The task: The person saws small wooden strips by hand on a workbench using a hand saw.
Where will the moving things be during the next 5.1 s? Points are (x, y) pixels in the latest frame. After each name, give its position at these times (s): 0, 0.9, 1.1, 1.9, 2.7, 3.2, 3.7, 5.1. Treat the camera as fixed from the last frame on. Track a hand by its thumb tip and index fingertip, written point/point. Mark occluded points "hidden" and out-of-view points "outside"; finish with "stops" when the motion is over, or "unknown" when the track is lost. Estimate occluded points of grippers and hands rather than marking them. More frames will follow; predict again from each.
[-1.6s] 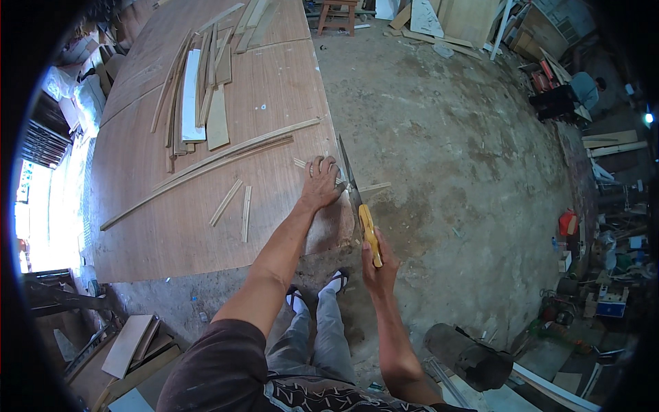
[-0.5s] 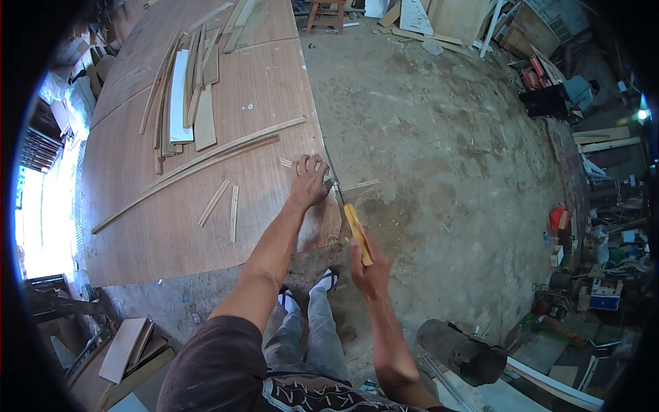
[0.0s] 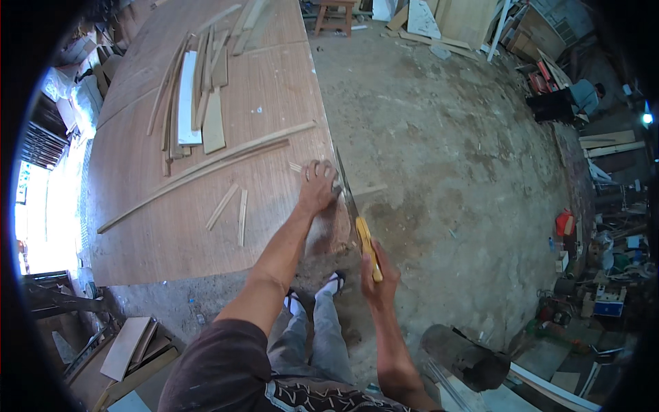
hand saw with yellow handle: (356, 214) (355, 197) (353, 205) (378, 254) (354, 190) (370, 248) (368, 199) (379, 252)
right hand: (368, 250)/(374, 234) (364, 243)/(371, 227) (364, 248)/(372, 231) (389, 301)/(397, 284) (364, 223)/(370, 208) (383, 295)/(389, 279) (383, 243)/(391, 227) (399, 297)/(399, 284)

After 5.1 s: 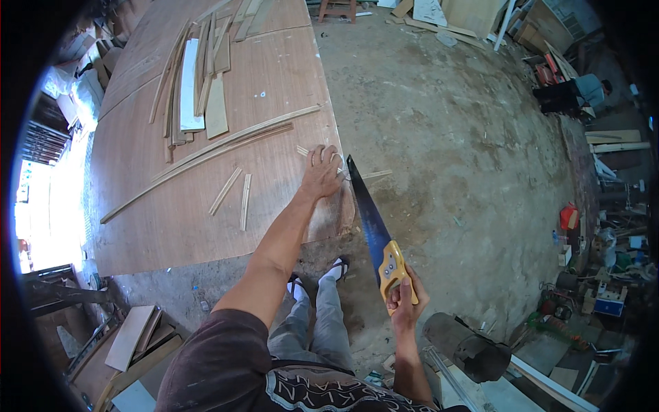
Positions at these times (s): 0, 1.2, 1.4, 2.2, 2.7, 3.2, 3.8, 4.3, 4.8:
hand saw with yellow handle: (378, 235) (360, 196) (356, 203) (355, 193) (360, 183) (356, 187) (354, 186) (353, 184) (354, 173)
right hand: (398, 281)/(398, 268) (367, 241)/(375, 224) (365, 241)/(371, 226) (370, 218)/(376, 204) (366, 219)/(373, 205) (372, 216)/(378, 203) (364, 215)/(372, 200) (365, 201)/(369, 187) (361, 187)/(367, 176)

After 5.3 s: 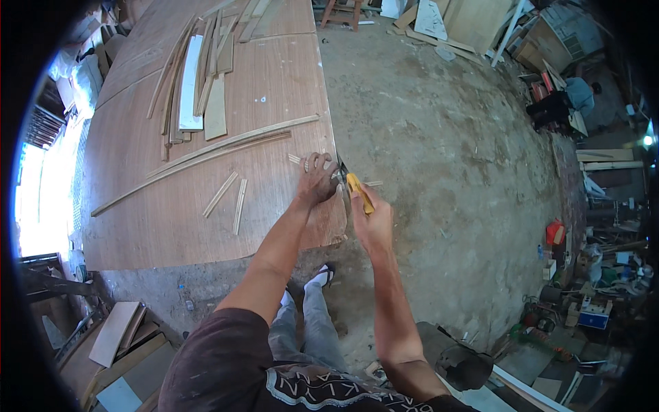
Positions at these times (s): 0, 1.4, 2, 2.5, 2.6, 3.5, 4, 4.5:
hand saw with yellow handle: (350, 179) (352, 186) (346, 176) (349, 170) (344, 170) (368, 171) (351, 188) (351, 176)
right hand: (355, 197)/(361, 187) (359, 212)/(366, 202) (358, 194)/(364, 188) (358, 183)/(361, 179) (356, 184)/(360, 179) (381, 193)/(382, 190) (360, 213)/(366, 206) (357, 192)/(363, 187)

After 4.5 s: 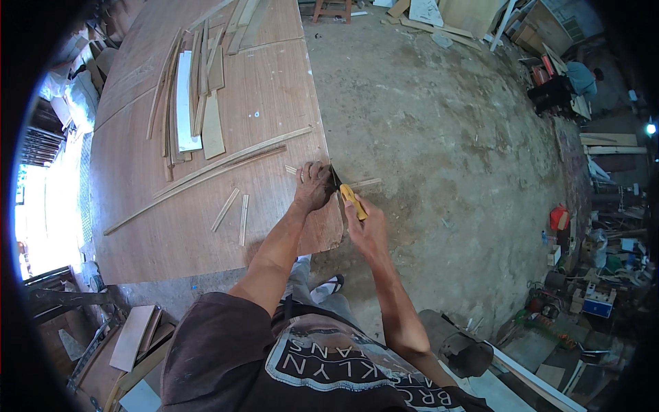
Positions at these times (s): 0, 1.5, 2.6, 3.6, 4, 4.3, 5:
hand saw with yellow handle: (344, 190) (347, 197) (343, 201) (374, 220) (365, 232) (365, 239) (384, 255)
small wooden strip: (309, 177) (309, 177) (306, 178) (306, 179) (310, 193) (314, 193) (330, 187)
left hand: (330, 189)/(328, 169) (332, 186)/(329, 168) (329, 190)/(327, 171) (323, 190)/(323, 181) (323, 201)/(324, 192) (324, 198)/(328, 190) (330, 183)/(332, 177)
right hand: (350, 206)/(356, 198) (356, 221)/(361, 212) (353, 222)/(358, 210) (383, 240)/(387, 232) (377, 259)/(382, 249) (376, 267)/(381, 255) (387, 283)/(392, 272)

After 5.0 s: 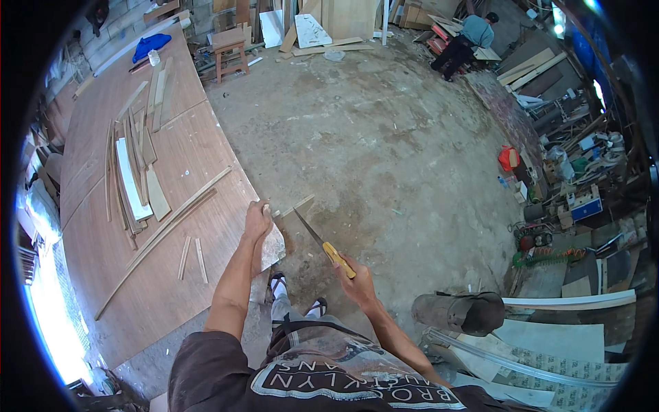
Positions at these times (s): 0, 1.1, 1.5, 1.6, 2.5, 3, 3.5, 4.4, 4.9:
hand saw with yellow handle: (322, 243) (324, 246) (323, 245) (321, 243) (292, 225) (291, 228) (297, 225) (312, 247) (314, 242)
small wooden strip: (266, 212) (253, 227) (257, 219) (254, 221) (250, 219) (248, 216) (249, 218) (250, 224) (254, 226)
left hand: (264, 209)/(265, 203) (269, 212)/(265, 211) (263, 216)/(261, 209) (259, 220)/(258, 213) (268, 216)/(253, 202) (268, 217)/(252, 200) (267, 222)/(261, 213) (271, 218)/(273, 218) (263, 227)/(261, 221)
right hand: (335, 265)/(339, 255) (338, 267)/(342, 258) (340, 265)/(344, 257) (339, 263)/(342, 255) (311, 245)/(315, 234) (310, 244)/(313, 234) (314, 241)/(317, 233) (330, 266)/(335, 256) (336, 271)/(337, 258)

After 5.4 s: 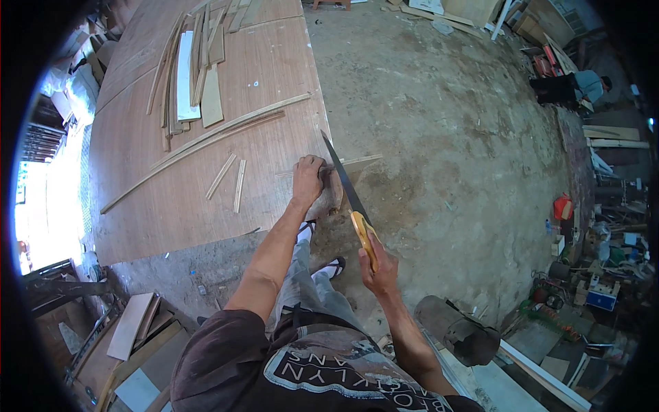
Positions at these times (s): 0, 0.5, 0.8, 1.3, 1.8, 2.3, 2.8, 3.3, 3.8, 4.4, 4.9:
hand saw with yellow handle: (355, 206) (342, 209) (346, 215) (383, 217) (352, 182) (342, 184) (367, 247) (346, 186) (347, 190) (378, 227) (348, 190)
left hand: (321, 171)/(321, 166) (318, 170)/(309, 159) (318, 168)/(307, 158) (331, 159)/(329, 154) (333, 167)/(329, 161) (330, 166)/(326, 158) (334, 166)/(329, 161) (331, 163)/(327, 158) stops
right hand: (361, 251)/(372, 230) (349, 260)/(352, 235) (353, 264)/(357, 240) (384, 258)/(394, 237) (363, 219)/(369, 201) (348, 226)/(355, 208) (373, 269)/(377, 256) (354, 226)/(360, 208) (358, 230)/(362, 212) (386, 263)/(391, 248) (358, 227)/(361, 212)

